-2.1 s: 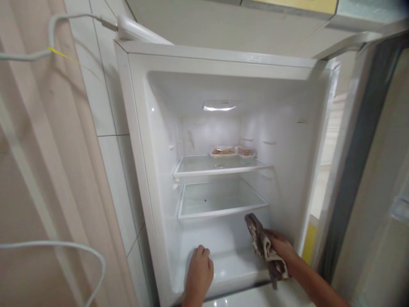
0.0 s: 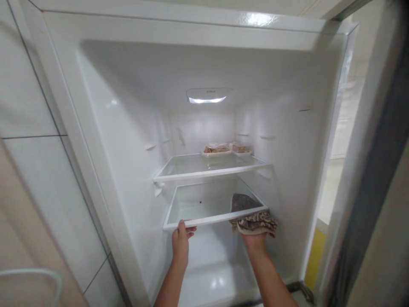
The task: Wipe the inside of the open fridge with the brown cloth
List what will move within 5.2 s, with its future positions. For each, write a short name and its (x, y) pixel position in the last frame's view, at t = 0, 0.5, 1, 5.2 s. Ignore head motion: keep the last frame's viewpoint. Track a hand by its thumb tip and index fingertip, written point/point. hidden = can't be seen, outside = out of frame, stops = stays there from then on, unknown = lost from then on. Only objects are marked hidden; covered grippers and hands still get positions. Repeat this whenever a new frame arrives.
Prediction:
brown patterned cloth: (252, 217) (243, 208) (235, 200) (289, 242)
left hand: (185, 217)/(191, 221) (184, 219)/(189, 229) (185, 218)/(192, 228) (181, 220)/(183, 224)

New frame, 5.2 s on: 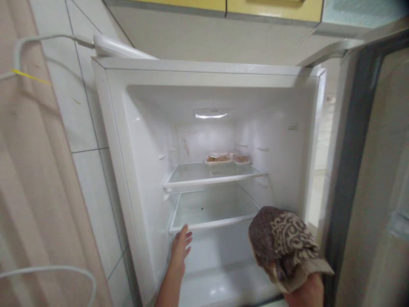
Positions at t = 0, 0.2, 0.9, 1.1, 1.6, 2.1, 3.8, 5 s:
brown patterned cloth: (286, 246) (259, 216) (211, 207) (189, 209) (192, 203) (241, 202) (242, 204) (220, 195)
left hand: (186, 225)/(188, 229) (186, 225)/(188, 229) (187, 225)/(194, 228) (188, 224)/(195, 229) (186, 224)/(190, 228) (188, 225)/(191, 233) (185, 222)/(189, 232) (186, 221)/(197, 227)
right hand: (301, 255)/(286, 235) (247, 224)/(249, 206) (194, 219)/(195, 208) (174, 217)/(175, 209) (179, 213)/(180, 203) (233, 208)/(234, 200) (230, 210)/(231, 204) (205, 195)/(208, 190)

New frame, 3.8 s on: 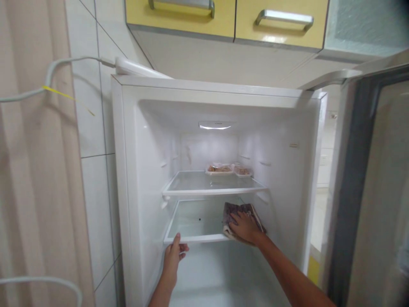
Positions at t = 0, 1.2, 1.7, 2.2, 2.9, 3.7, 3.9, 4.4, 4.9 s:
brown patterned cloth: (242, 218) (219, 207) (190, 209) (231, 208) (188, 209) (187, 223) (196, 224) (245, 223) (239, 211)
left hand: (181, 233)/(184, 244) (182, 232)/(193, 239) (181, 234)/(191, 241) (180, 234)/(191, 241) (182, 234)/(193, 240) (182, 240)/(186, 244) (186, 243)/(188, 244) (181, 232)/(185, 242) unknown
right hand: (229, 224)/(230, 217) (204, 205)/(207, 200) (177, 211)/(182, 203) (224, 204)/(228, 199) (178, 211)/(180, 204) (174, 230)/(175, 220) (183, 233)/(184, 222) (237, 230)/(236, 219) (228, 214)/(229, 206)

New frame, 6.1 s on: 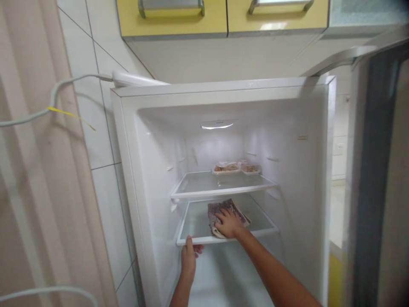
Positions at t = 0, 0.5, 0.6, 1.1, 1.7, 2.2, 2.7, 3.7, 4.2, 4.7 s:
brown patterned cloth: (226, 216) (256, 216) (257, 218) (259, 218) (245, 203) (247, 205) (248, 225) (267, 192) (264, 190) (261, 187)
right hand: (216, 224)/(216, 214) (244, 221)/(245, 213) (245, 223)/(247, 214) (245, 224)/(248, 215) (236, 204)/(237, 198) (239, 208)/(238, 204) (261, 236)/(246, 224) (258, 201)/(252, 191) unknown

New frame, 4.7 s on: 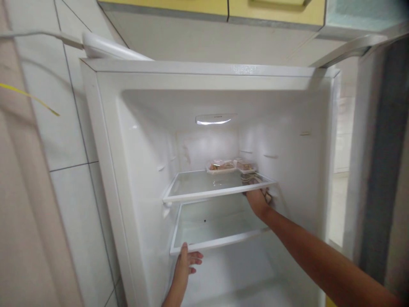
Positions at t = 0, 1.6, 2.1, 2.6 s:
brown patterned cloth: (256, 186) hidden hidden (266, 194)

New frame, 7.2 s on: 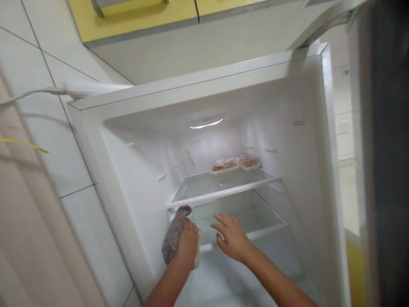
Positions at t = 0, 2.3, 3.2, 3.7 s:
brown patterned cloth: (178, 236) (178, 226) hidden hidden
left hand: (196, 233)/(197, 224) (189, 243)/(191, 226) unknown
right hand: (219, 236)/(209, 227) (266, 242)/(257, 226) (268, 235)/(258, 221) (267, 236)/(259, 223)

